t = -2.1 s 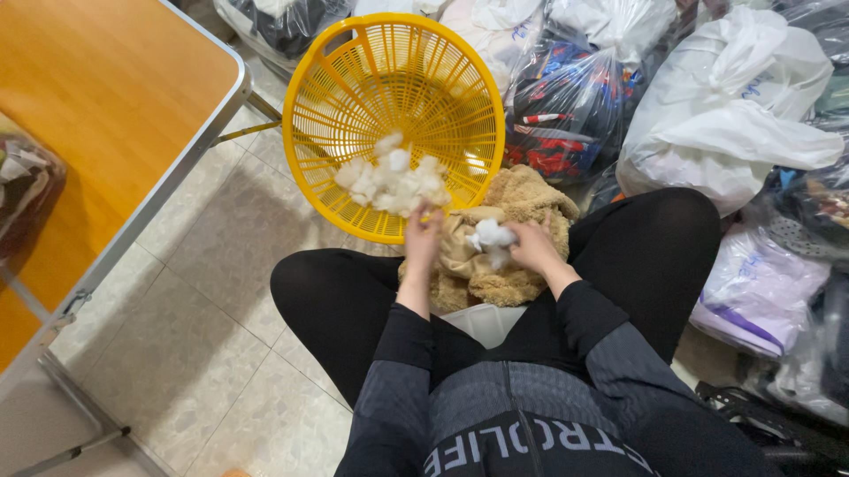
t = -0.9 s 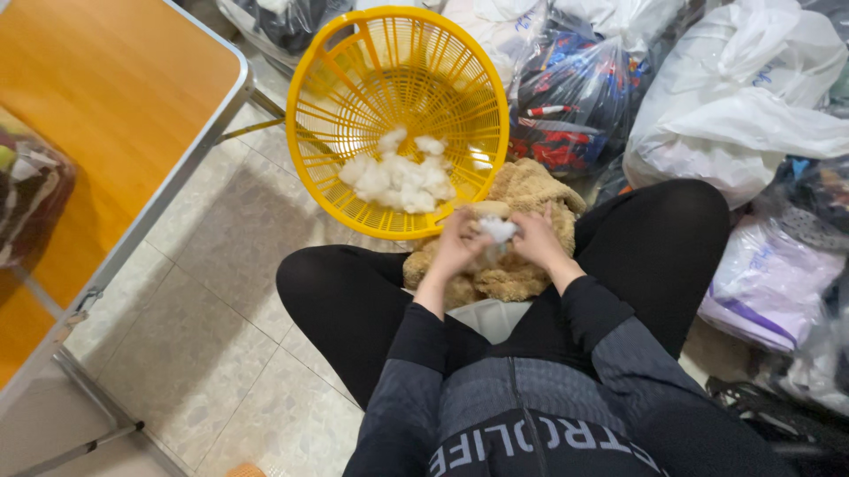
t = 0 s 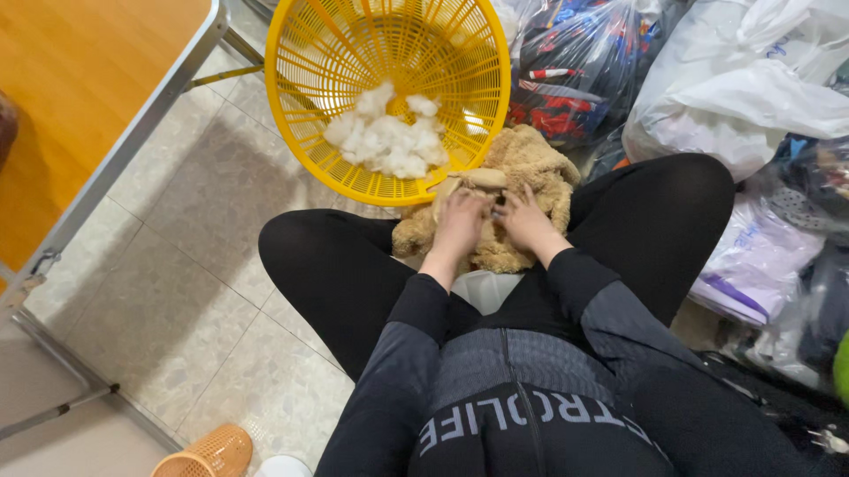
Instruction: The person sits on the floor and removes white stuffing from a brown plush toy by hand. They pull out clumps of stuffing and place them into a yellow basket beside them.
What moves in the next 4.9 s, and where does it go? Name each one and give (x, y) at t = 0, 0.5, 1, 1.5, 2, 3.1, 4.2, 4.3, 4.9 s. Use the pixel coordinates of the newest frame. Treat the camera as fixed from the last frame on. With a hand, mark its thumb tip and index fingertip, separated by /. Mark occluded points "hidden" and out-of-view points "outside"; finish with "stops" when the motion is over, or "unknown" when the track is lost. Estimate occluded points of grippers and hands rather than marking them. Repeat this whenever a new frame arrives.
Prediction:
left hand: (477, 215)/(487, 202) (488, 233)/(478, 223) (477, 206)/(474, 179) (482, 211)/(484, 194) (478, 209)/(480, 181) (478, 213)/(481, 185) (413, 189)/(387, 188) (415, 189)/(401, 186) (477, 209)/(479, 194)
right hand: (512, 229)/(503, 222) (512, 224)/(511, 222) (496, 240)/(496, 234) (498, 233)/(499, 237) (515, 219)/(501, 213) (499, 206)/(484, 191) (520, 202)/(504, 192) (522, 204)/(505, 195) (500, 206)/(493, 189)

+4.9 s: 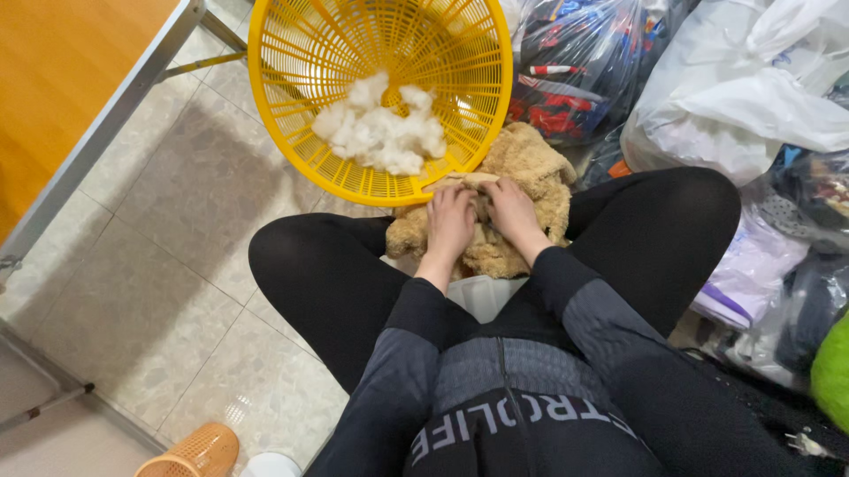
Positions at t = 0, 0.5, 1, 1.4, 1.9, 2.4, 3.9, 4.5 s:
brown plush toy: (494, 203) (497, 203) (499, 200) (503, 200) (501, 202) (508, 197) (508, 204) (515, 199)
large white stuffing clump: hidden hidden hidden hidden hidden (499, 210) (481, 203) (489, 202)
left hand: (470, 210)/(471, 194) (468, 208)/(472, 196) (472, 216)/(470, 194) (479, 214)/(478, 192) (484, 225)/(483, 195) (472, 214)/(478, 186) (473, 218)/(469, 205) (516, 263)/(545, 200)
right hand: (493, 205)/(486, 188) (496, 230)/(496, 223) (486, 224)/(484, 215) (486, 231)/(488, 227) (477, 228)/(477, 223) (508, 232)/(505, 212) (492, 209)/(496, 163) (538, 193)/(537, 171)

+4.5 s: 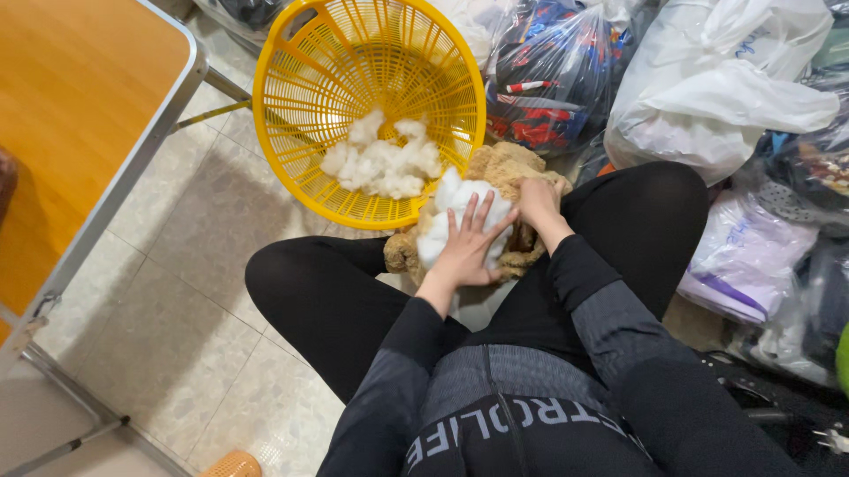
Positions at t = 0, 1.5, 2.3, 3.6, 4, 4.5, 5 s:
brown plush toy: (494, 215) (488, 223) (473, 225) stops
left hand: (493, 271)/(510, 210) (457, 216)/(466, 180) (428, 245)/(420, 235) (390, 198)/(379, 186) (433, 217)/(420, 204) (379, 190)/(358, 180) (449, 226)/(453, 208)
right hand: (516, 207)/(513, 187) (517, 202)/(515, 195) (509, 207)/(500, 195) (461, 243)/(452, 218) (449, 238)/(455, 219) (465, 237)/(457, 209) (462, 234)/(460, 205)

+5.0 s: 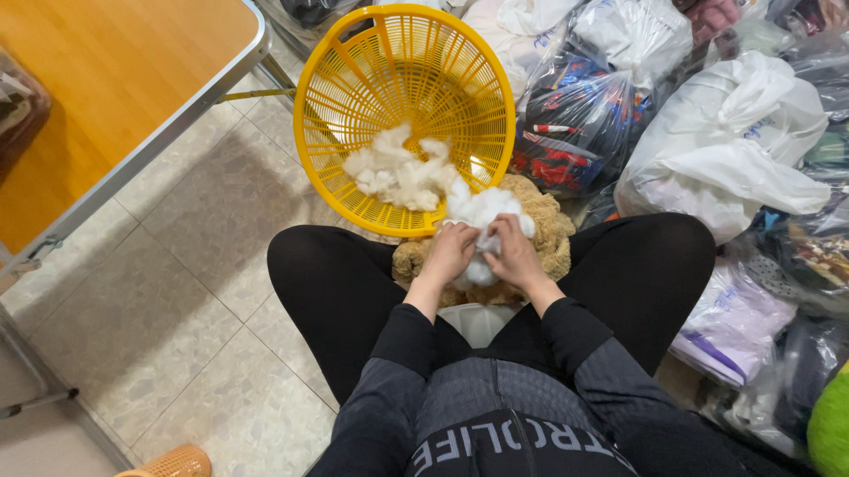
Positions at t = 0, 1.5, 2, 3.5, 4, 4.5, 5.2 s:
left hand: (475, 244)/(483, 227) (440, 217)/(432, 208) (480, 247)/(477, 220) (438, 236)/(447, 200) (444, 229)/(444, 215) (419, 212)/(381, 186) (469, 264)/(478, 235)
right hand: (485, 254)/(489, 226) (487, 261)/(510, 222) (504, 240)/(509, 232) (501, 234)/(500, 225) (496, 243)/(494, 227) (477, 288)/(467, 259) (494, 244)/(497, 237)

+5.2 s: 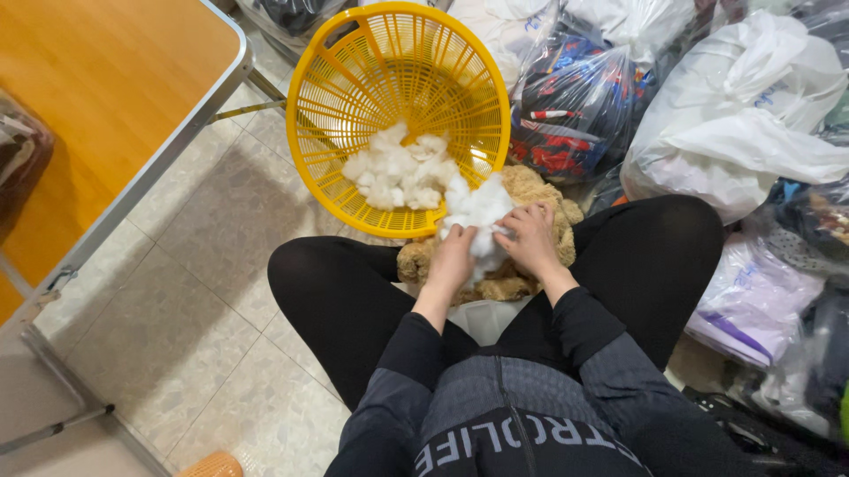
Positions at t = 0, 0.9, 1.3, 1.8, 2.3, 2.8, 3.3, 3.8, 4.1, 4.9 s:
large white stuffing clump: (478, 220) (460, 220) (479, 221) (473, 221) (481, 225) (486, 218) stops
left hand: (471, 258)/(477, 228) (415, 222)/(421, 204) (463, 245)/(478, 225) (432, 215)/(438, 198) (374, 145)/(350, 139) (476, 234)/(474, 211) (412, 176)/(413, 170) (367, 118)/(366, 112) (422, 161)/(414, 135) (400, 155)/(379, 142)
right hand: (494, 235)/(497, 228) (485, 244)/(487, 217) (485, 253)/(484, 207) (506, 217)/(497, 209) (505, 219)/(497, 202) (499, 233)/(492, 211) (499, 219)/(492, 203) (492, 213)/(491, 200) (494, 209)/(492, 198) (481, 238)/(488, 208)

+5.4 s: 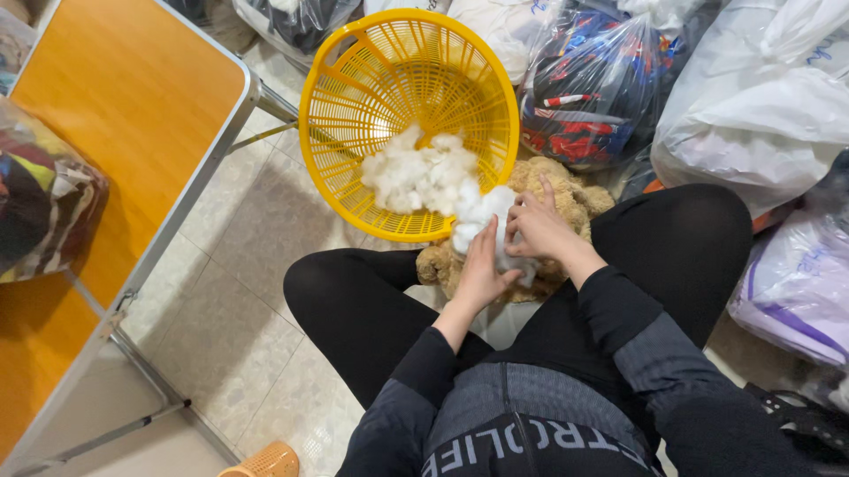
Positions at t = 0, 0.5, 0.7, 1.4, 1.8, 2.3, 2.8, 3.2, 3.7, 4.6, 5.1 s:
left hand: (518, 273)/(493, 219) (469, 244)/(481, 227) (447, 224)/(456, 208) (465, 219)/(449, 186) (491, 241)/(496, 219) (433, 194)/(400, 172) (471, 241)/(461, 219) (524, 280)/(487, 227) (495, 261)/(492, 260) (495, 261)/(495, 249) (459, 214)/(459, 215)
right hand: (509, 252)/(513, 244) (523, 263)/(494, 211) (518, 247)/(505, 224) (508, 233)/(511, 224) (502, 242)/(504, 228) (508, 260)/(498, 217) (512, 248)/(507, 236) (511, 243)/(510, 237) (527, 254)/(507, 231) (527, 256)/(500, 233) (521, 247)/(517, 236)

